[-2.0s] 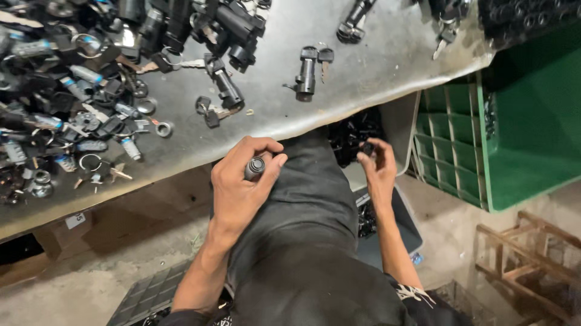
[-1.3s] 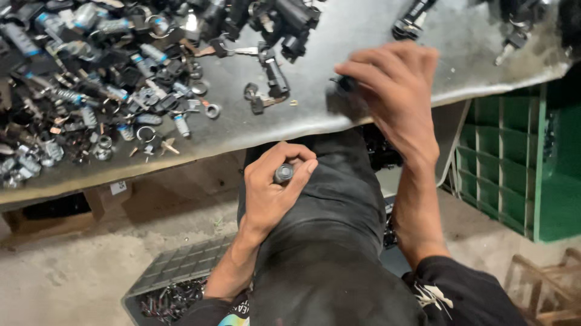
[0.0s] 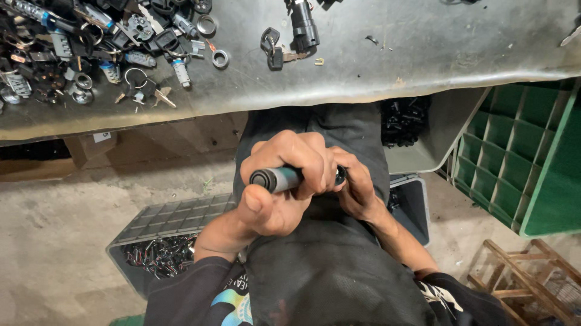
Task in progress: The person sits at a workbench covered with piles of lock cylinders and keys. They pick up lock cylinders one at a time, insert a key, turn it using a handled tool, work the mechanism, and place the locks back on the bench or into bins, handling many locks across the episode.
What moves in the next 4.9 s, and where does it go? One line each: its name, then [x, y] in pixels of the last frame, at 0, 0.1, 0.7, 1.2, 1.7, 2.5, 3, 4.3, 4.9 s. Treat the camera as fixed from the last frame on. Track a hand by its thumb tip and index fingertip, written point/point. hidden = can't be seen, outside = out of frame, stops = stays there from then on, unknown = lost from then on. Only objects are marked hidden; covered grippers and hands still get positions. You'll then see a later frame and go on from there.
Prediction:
grey and green screwdriver: [286, 178] [289, 174] [284, 170] [311, 162] [300, 169] [33, 24] [231, 99] [249, 125] [241, 201]
black lock housing: [339, 175] [338, 174] [337, 175] [328, 187] [356, 127] [338, 112] [364, 138] hidden hidden
lock core with keys: hidden hidden hidden hidden [320, 153] outside hidden hidden hidden
black lock housing: [303, 25] [303, 25] [303, 25] [303, 25] [303, 25] [303, 25] [303, 25] [465, 100] [333, 177]
left hand: [246, 198]/[312, 184] [249, 192]/[314, 180] [248, 181]/[310, 178] [310, 134]/[315, 163] [331, 154]/[320, 143] outside [262, 74]/[251, 71] [280, 107]/[276, 108] [172, 227]/[271, 208]
right hand: [329, 175]/[326, 163] [329, 179]/[325, 164] [330, 180]/[327, 160] [321, 195]/[323, 178] [375, 144]/[353, 110] [357, 122]/[335, 84] [357, 146]/[365, 127] [440, 120]/[464, 73] [323, 183]/[320, 165]

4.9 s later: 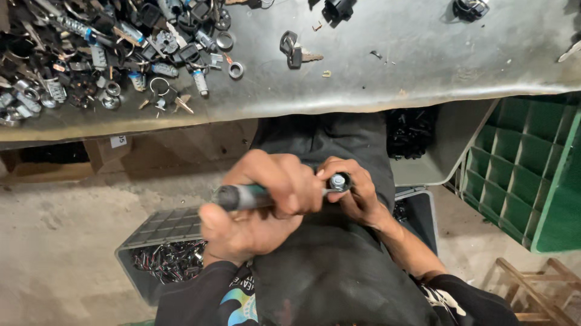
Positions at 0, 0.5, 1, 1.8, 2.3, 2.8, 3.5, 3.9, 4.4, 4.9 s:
grey and green screwdriver: [254, 195] [278, 191] [297, 182] [285, 191] [260, 175] [283, 188] [308, 151] [273, 134] outside [235, 130]
black lock housing: [339, 182] [346, 183] [344, 195] [342, 192] [343, 197] [377, 169] [372, 120] [373, 106] [353, 123] [416, 140]
lock core with keys: hidden hidden hidden hidden hidden [332, 170] [342, 135] [318, 119] hidden hidden
left hand: [194, 213]/[280, 204] [233, 202]/[300, 203] [272, 188]/[311, 197] [269, 191]/[300, 201] [246, 175]/[275, 193] [328, 182]/[312, 180] [336, 144]/[327, 131] [302, 128]/[298, 120] outside [264, 106]/[258, 106]
right hand: [329, 188]/[327, 171] [361, 198]/[335, 190] [348, 208]/[330, 188] [342, 199]/[335, 187] [348, 214]/[333, 192] [391, 184]/[364, 155] [402, 125]/[372, 95] [402, 109]/[373, 80] [363, 141]/[350, 95] [403, 136]/[417, 130]

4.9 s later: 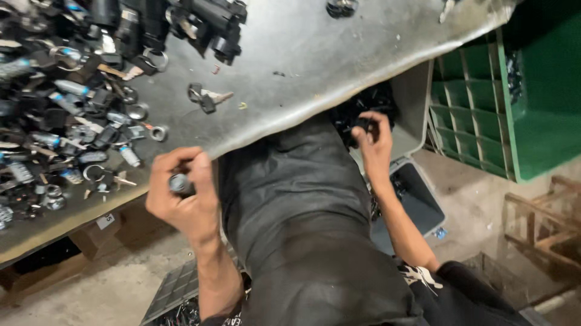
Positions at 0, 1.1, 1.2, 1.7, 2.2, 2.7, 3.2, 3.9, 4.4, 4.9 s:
grey and green screwdriver: [181, 185] [189, 207] [180, 208] [185, 197] [207, 162] [198, 5] [166, 96] [322, 166] [333, 162] [325, 163]
heap of black locks with keys: [200, 23] outside [188, 0] outside outside stops
black ignition lock with metal band: hidden hidden hidden hidden [200, 9] outside [186, 58] [341, 160] [414, 224] hidden
black ignition lock with keys: hidden hidden hidden hidden [245, 40] [264, 39] [305, 45] [349, 149] [419, 227] hidden
left hand: [200, 153]/[194, 155] [197, 173]/[186, 173] [189, 172]/[179, 173] [196, 164]/[185, 163] [217, 141]/[210, 136] [211, 8]/outside [190, 72]/[163, 62] [339, 177]/[327, 150] [345, 168]/[342, 158] [335, 168]/[335, 159]
right hand: [352, 125]/[362, 115] [149, 57]/outside [169, 50]/outside [270, 45]/[207, 22] [248, 62]/[228, 28] [260, 69]/[252, 35] [291, 60]/[305, 31] [349, 147]/[342, 141] [417, 198]/[415, 208] [399, 132]/[417, 122]

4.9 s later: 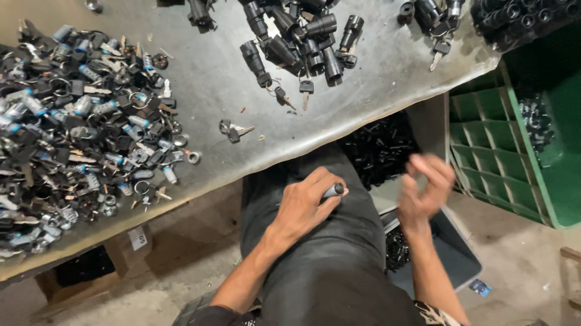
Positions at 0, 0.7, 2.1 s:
grey and green screwdriver: [331, 191] [292, 197] [237, 234]
black ignition lock with keys: hidden [284, 72] [311, 224]
left hand: [340, 196]/[340, 187] [304, 197]/[299, 191] [208, 258]/[257, 240]
right hand: [403, 166]/[418, 157] [281, 87]/[290, 60] [306, 231]/[297, 215]

